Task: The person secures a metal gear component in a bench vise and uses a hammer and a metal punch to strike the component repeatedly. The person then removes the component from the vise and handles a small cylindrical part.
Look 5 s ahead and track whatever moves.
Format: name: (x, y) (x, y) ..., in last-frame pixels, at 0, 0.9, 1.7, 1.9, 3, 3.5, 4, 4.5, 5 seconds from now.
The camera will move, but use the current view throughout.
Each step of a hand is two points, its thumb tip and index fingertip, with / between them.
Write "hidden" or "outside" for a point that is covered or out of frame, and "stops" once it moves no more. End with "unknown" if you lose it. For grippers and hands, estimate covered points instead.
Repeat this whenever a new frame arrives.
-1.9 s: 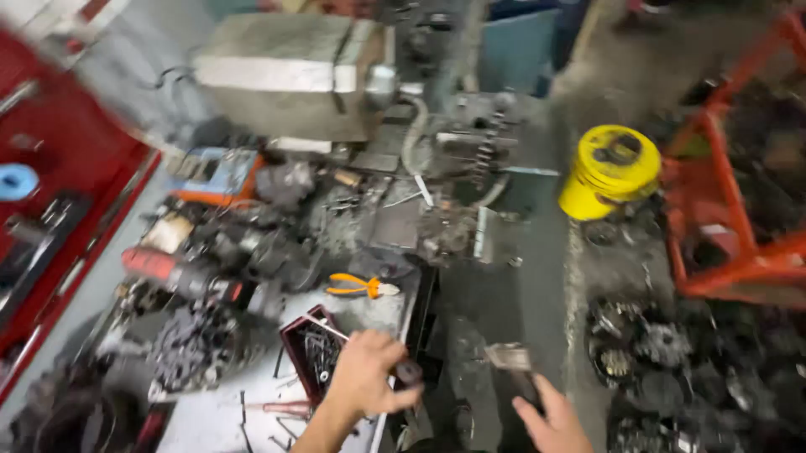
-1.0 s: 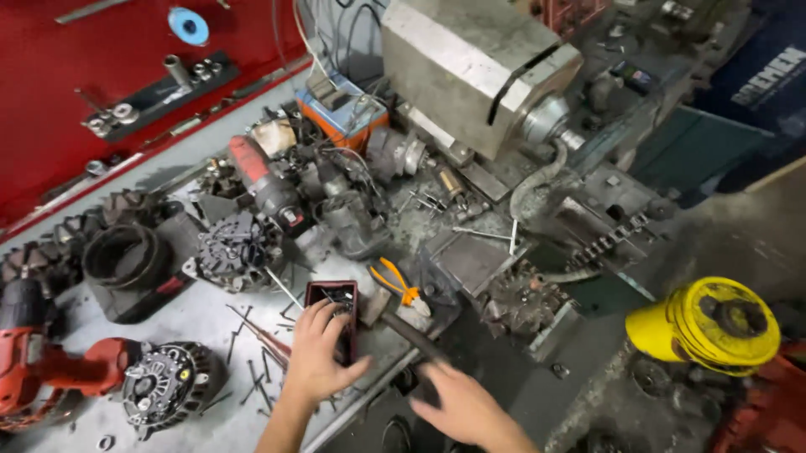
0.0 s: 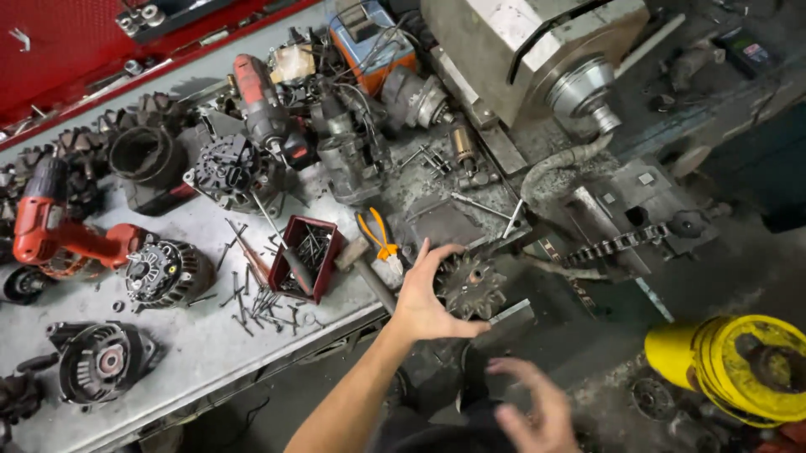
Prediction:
gear-like metal alternator rotor: (471, 287) (469, 280) (459, 279) (457, 282) (472, 278) (477, 280) (477, 281) (484, 273) (484, 274)
steel vise handle bar: (521, 353) (546, 333) hidden hidden hidden hidden hidden hidden (550, 326)
right hand: (499, 403)/(499, 370) (515, 361)/(491, 370) (496, 415)/(497, 413) (552, 422)/(546, 411) (495, 318)/(498, 307) (500, 315)/(498, 305) (551, 308)/(545, 294) (499, 405)/(499, 385) (524, 375)/(518, 370)

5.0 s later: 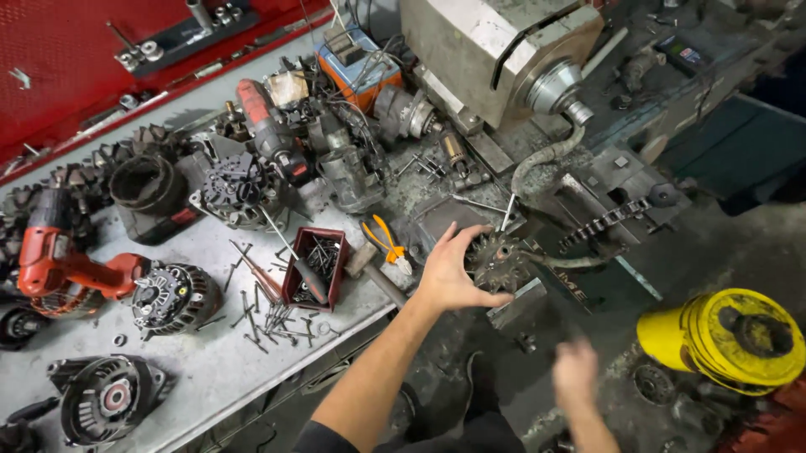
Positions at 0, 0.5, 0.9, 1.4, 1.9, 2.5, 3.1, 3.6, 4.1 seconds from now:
small sledge hammer with dark handle: (377, 277) (377, 277) (377, 277) (377, 277) (377, 277) (377, 277) (377, 277) (377, 277) (369, 261)
long screwdriver used as a punch: (293, 254) (293, 254) (293, 254) (293, 254) (293, 254) (293, 254) (293, 254) (293, 254) (285, 234)
steel vise handle bar: (562, 312) (485, 368) (542, 334) (531, 343) (509, 358) (505, 354) (508, 357) (501, 356) (509, 335)
left hand: (505, 298)/(489, 230) (509, 300)/(494, 231) (510, 299)/(493, 231) (510, 302)/(493, 231) (466, 327)/(451, 308) (479, 359)/(461, 379) (492, 389)/(476, 402) (473, 387)/(456, 381) (320, 264)/(322, 258)
right hand: (543, 361)/(536, 358) (483, 391)/(476, 382) (543, 340)/(550, 313) (522, 338)/(527, 325) (481, 359)/(469, 375) (486, 359)/(474, 372) (493, 363)/(476, 377) (472, 416)/(457, 381) (388, 288)/(394, 259)

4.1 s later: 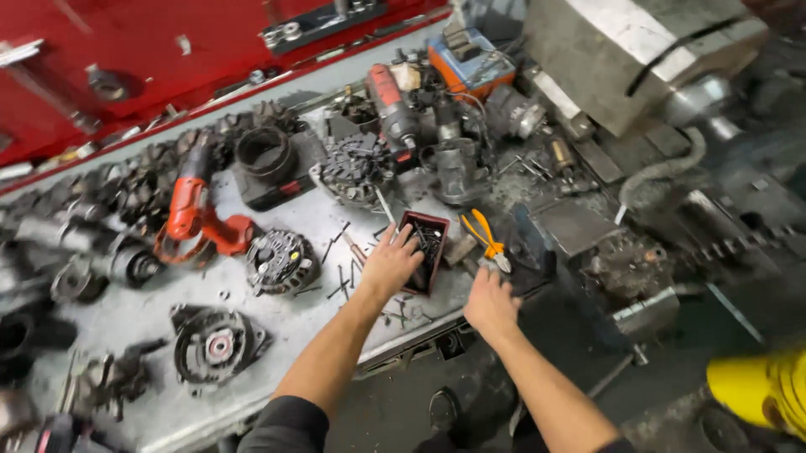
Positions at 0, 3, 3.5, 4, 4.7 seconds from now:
small sledge hammer with dark handle: (476, 271) hidden hidden hidden outside
long screwdriver used as a punch: (395, 230) outside outside (670, 421) (684, 439)
left hand: (411, 266)/(413, 259) outside outside outside/(642, 450) outside

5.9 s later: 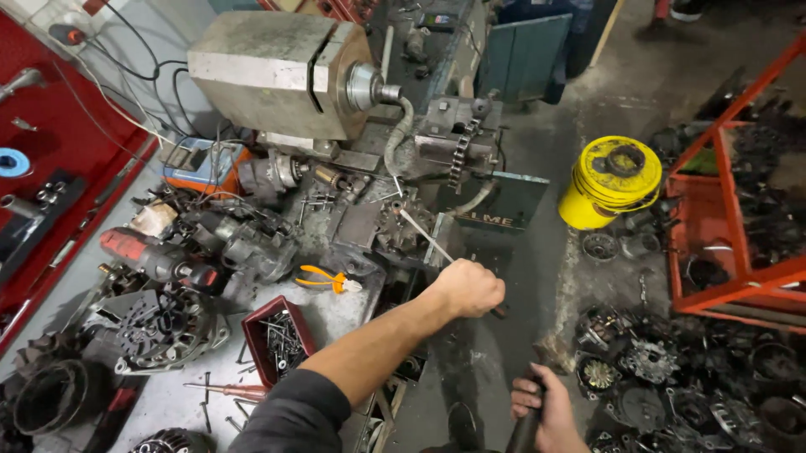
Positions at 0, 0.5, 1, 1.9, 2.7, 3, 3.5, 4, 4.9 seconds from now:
small sledge hammer with dark handle: (539, 381) (507, 360) (513, 362) (516, 364) (506, 352) (502, 354) (521, 360) (509, 351) (515, 361)
right hand: (534, 365)/(535, 383) (502, 350)/(505, 370) (503, 346)/(503, 361) (504, 340)/(509, 361) (501, 338)/(503, 356) (499, 341)/(502, 356) (506, 337)/(508, 354) (499, 335)/(500, 346) (512, 337)/(517, 354)

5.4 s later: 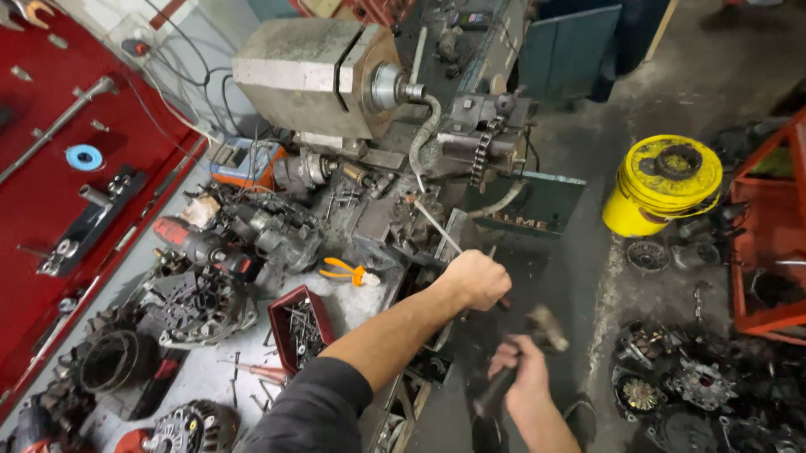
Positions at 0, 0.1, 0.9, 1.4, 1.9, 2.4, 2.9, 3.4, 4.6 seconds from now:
small sledge hammer with dark handle: (523, 355) (513, 351) (530, 354) (531, 364) (530, 353) (516, 341) (515, 346) (509, 363) (509, 348)
right hand: (513, 335)/(520, 350) (508, 339)/(515, 353) (522, 336)/(530, 352) (523, 345)/(531, 361) (511, 337)/(518, 350) (506, 333)/(512, 347) (506, 332)/(511, 344) (496, 344)/(504, 361) (501, 332)/(512, 348)

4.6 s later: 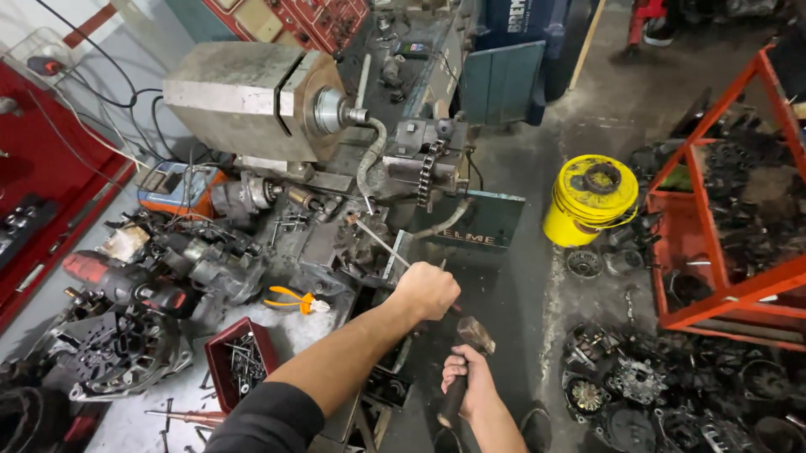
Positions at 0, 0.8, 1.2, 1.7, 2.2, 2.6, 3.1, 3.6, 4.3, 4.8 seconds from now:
small sledge hammer with dark handle: (463, 361) (482, 356) (474, 356) (466, 351) (480, 356) (487, 350) (465, 355) (474, 357) (455, 360) (471, 363)
right hand: (455, 346)/(466, 361) (465, 340)/(471, 352) (464, 340)/(471, 355) (457, 341)/(468, 357) (470, 337)/(478, 354) (470, 338)/(475, 348) (455, 346)/(463, 358) (461, 342)/(467, 355) (451, 350)/(455, 359) (460, 347)/(462, 355)

